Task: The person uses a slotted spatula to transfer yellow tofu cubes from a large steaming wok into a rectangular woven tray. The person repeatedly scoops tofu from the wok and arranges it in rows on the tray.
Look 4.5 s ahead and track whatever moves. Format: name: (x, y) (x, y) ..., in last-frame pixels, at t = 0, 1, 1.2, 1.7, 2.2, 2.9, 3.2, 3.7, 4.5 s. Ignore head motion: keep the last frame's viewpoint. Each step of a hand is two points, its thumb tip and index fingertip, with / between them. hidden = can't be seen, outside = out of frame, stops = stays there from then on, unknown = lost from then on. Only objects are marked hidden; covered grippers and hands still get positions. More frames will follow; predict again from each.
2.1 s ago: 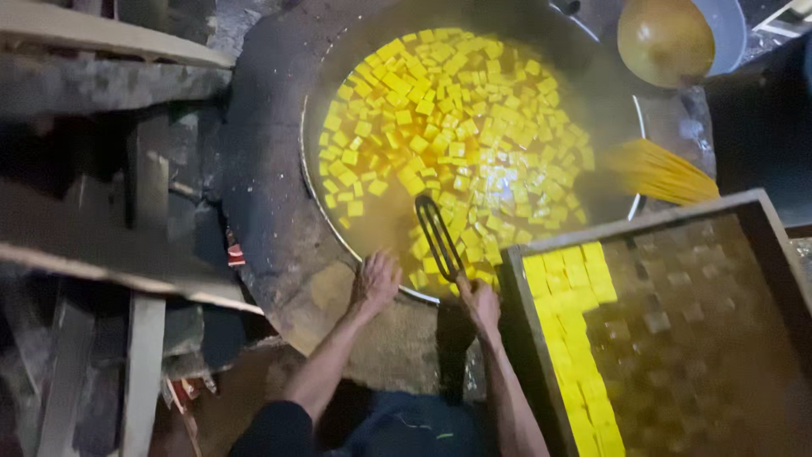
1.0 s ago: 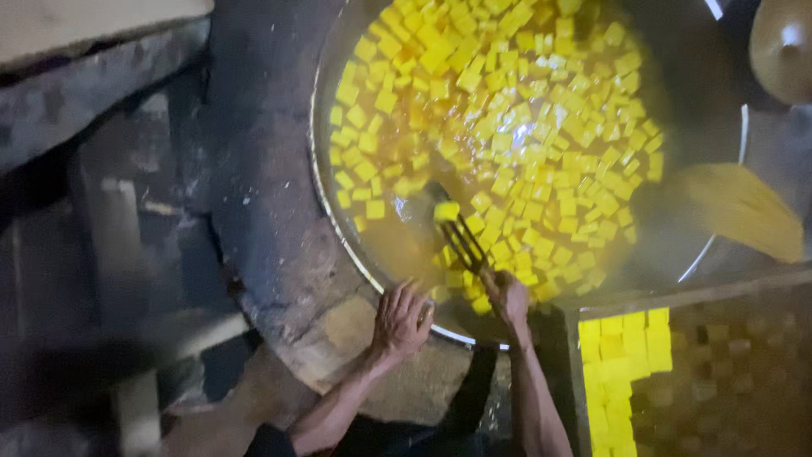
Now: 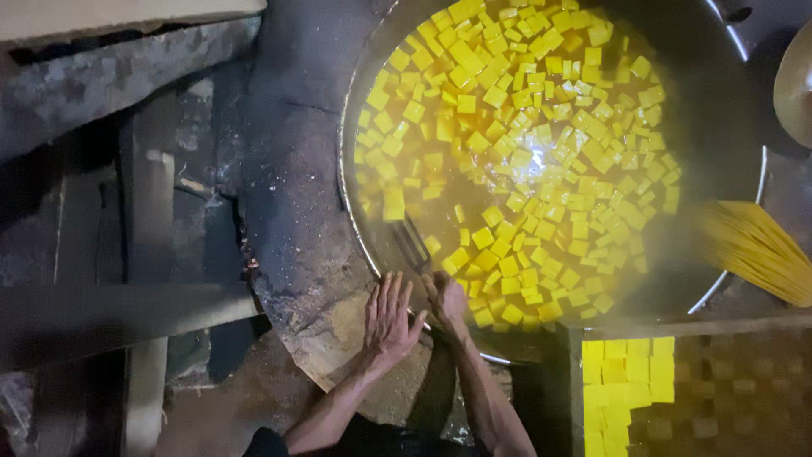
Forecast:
black slotted spatula: (407, 236) (478, 208) (473, 203) (455, 266) (474, 204) outside outside outside (455, 274)
scoop of yellow tofu cubes: (395, 203) (473, 182) (467, 172) (447, 248) (471, 160) outside outside outside hidden
left hand: (423, 313)/(406, 280) (423, 313)/(406, 283) (423, 313)/(406, 282) (422, 314)/(407, 283) (415, 312)/(402, 282) (452, 343)/(447, 321) (522, 401)/(525, 381) outside/(658, 450) (420, 315)/(414, 288)
right hand: (421, 275)/(432, 278) (488, 236)/(494, 246) (485, 241)/(487, 245) (467, 296)/(473, 304) (480, 262)/(482, 257) outside outside outside (473, 320)/(479, 321)

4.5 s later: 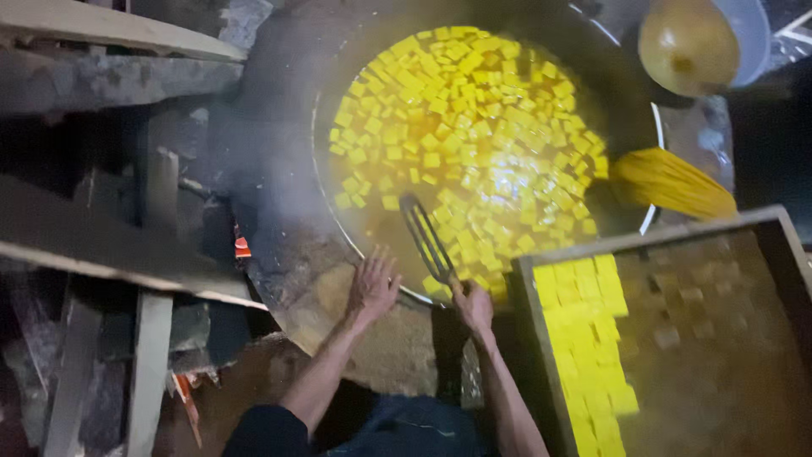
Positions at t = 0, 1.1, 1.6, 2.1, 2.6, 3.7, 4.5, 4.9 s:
black slotted spatula: (430, 244) (442, 217) (431, 173) (443, 258) (423, 206) (444, 232) (587, 363) outside
scoop of yellow tofu cubes: hidden (434, 189) (430, 140) (435, 239) (422, 193) (439, 212) (584, 330) outside
left hand: (401, 276)/(394, 255) (398, 285)/(394, 272) (396, 283)/(392, 272) (396, 284)/(392, 274) (394, 286)/(392, 276) (393, 286)/(390, 271) (384, 288)/(380, 275) (534, 406)/(536, 385)
right hand: (451, 280)/(459, 285) (447, 245)/(456, 252) (441, 218)/(441, 226) (454, 279)/(462, 287) (429, 251)/(433, 260) (445, 250)/(451, 258) (596, 446)/(603, 439) outside

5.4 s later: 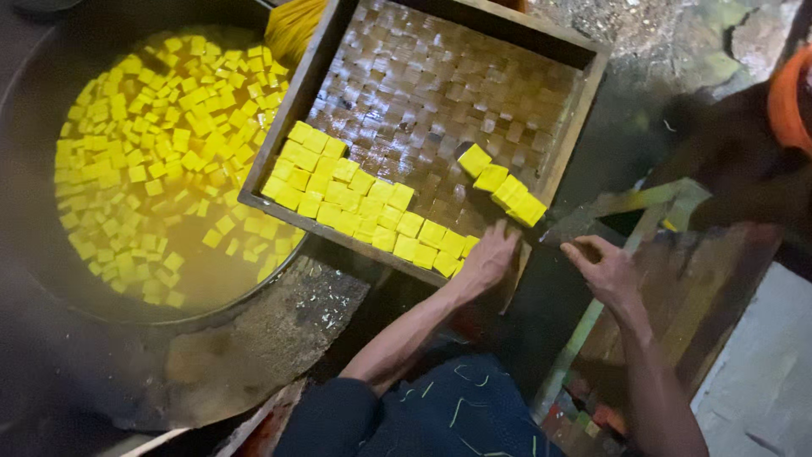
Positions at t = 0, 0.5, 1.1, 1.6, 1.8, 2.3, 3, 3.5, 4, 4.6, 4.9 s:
black slotted spatula: (521, 206) (489, 202) (527, 220) (481, 215) (512, 201) (606, 234) (607, 241) (421, 156) (235, 240) (190, 248) (180, 235)
scoop of yellow tofu cubes: (504, 187) (459, 214) (474, 224) (474, 224) (474, 224) (452, 218) (474, 223) hidden hidden hidden hidden
left hand: (507, 248)/(514, 231) (379, 248)/(376, 236) (433, 218)/(439, 196) (397, 198)/(404, 170) (429, 207)/(426, 186) (505, 246)/(518, 236) (446, 223)/(457, 200) (270, 230)/(255, 215) (232, 279)/(210, 277) (246, 285)/(231, 283) (252, 286)/(238, 285)
right hand: (565, 250)/(573, 246) (540, 252)/(557, 245) (581, 278)/(601, 268) (536, 252)/(547, 245) (565, 258)/(579, 248) (622, 317)/(641, 313) (618, 320)/(636, 317) (453, 237)/(456, 233) (263, 244)/(284, 235) (214, 256)/(232, 259) (199, 245)/(215, 236)

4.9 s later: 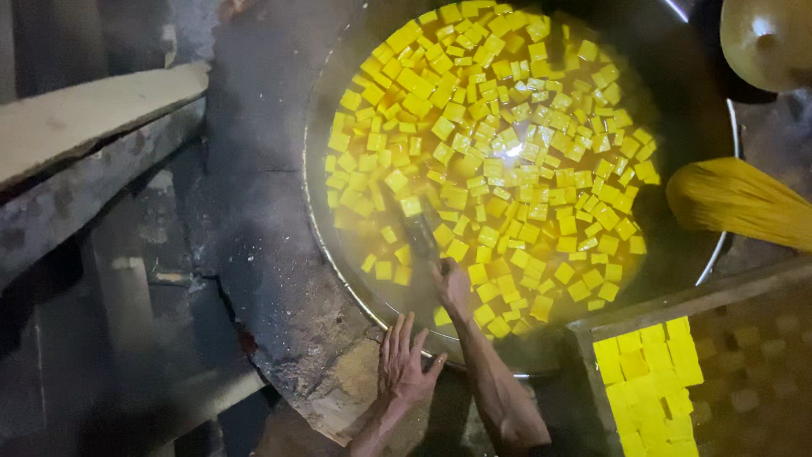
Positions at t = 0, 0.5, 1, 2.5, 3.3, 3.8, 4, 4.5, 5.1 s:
black slotted spatula: (416, 226) (455, 261) (462, 227) (695, 386) (737, 396) outside outside (560, 328) (463, 254)
scoop of yellow tofu cubes: (406, 197) (454, 252) (464, 198) (712, 358) (709, 368) stops
left hand: (443, 356)/(423, 329) (440, 360)/(423, 328) (440, 358)/(420, 330) (469, 349)/(456, 323) (648, 442)/(643, 404) (648, 441)/(643, 407) (655, 444)/(653, 414) (467, 339)/(450, 312) (458, 349)/(435, 316)
right hand: (426, 258)/(439, 256) (467, 315)/(477, 313) (458, 265)/(462, 268) outside/(702, 455) (731, 456)/outside outside outside (582, 416)/(573, 405) (470, 292)/(478, 303)

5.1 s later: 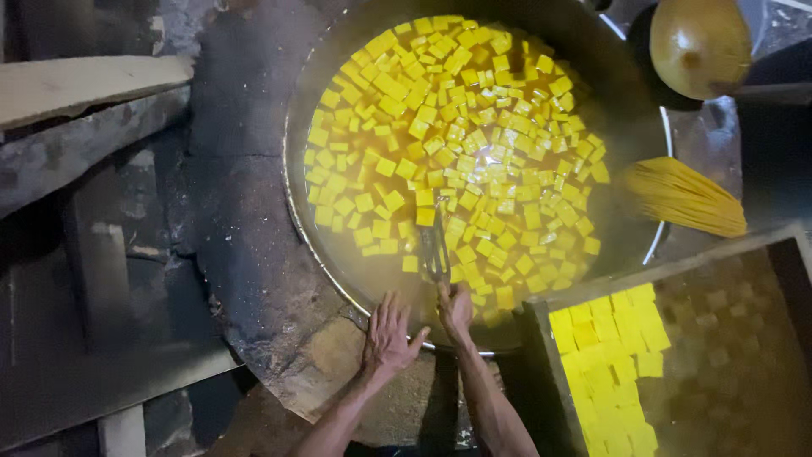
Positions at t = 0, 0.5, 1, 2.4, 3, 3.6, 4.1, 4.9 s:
black slotted spatula: (433, 244) (438, 245) (439, 265) (688, 360) (706, 445) (652, 331) (430, 264) (407, 218)
scoop of yellow tofu cubes: (425, 208) (434, 218) (431, 250) (659, 329) (659, 316) stops
left hand: (426, 330)/(405, 300) (426, 332)/(407, 304) (427, 332)/(408, 304) (587, 404)/(594, 375) (579, 402)/(585, 378) (484, 331)/(478, 305) (405, 318)/(383, 288) (409, 325)/(391, 297)
right hand: (439, 279)/(446, 290) (455, 291)/(455, 293) (446, 292)/(461, 299) (687, 419)/(700, 426) outside (629, 432)/(622, 422) (447, 295)/(456, 309) (416, 233)/(426, 239)

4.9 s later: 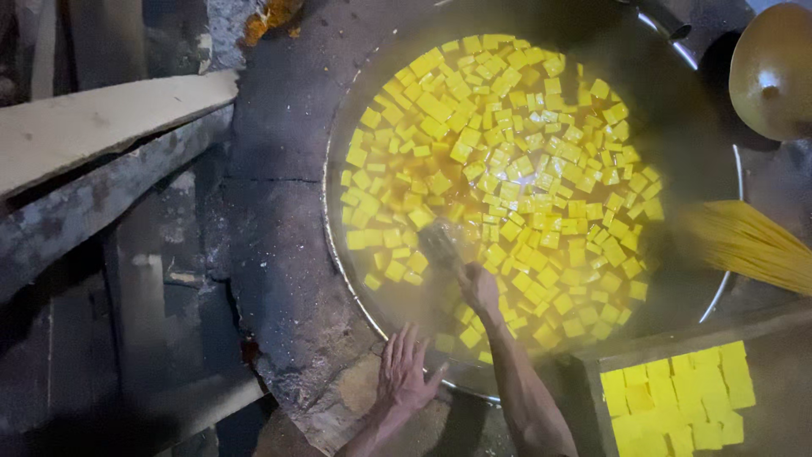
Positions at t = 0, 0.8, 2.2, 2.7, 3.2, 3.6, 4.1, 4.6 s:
black slotted spatula: (444, 246) (467, 247) (498, 264) outside outside outside outside outside
scoop of yellow tofu cubes: hidden (457, 230) (493, 225) outside outside outside outside outside
left hand: (444, 367)/(425, 333) (442, 369)/(423, 333) (419, 358)/(404, 333) (485, 395)/(481, 376) outside outside outside outside
right hand: (454, 264)/(462, 269) (481, 274)/(490, 279) (521, 340)/(516, 331) outside outside outside outside outside

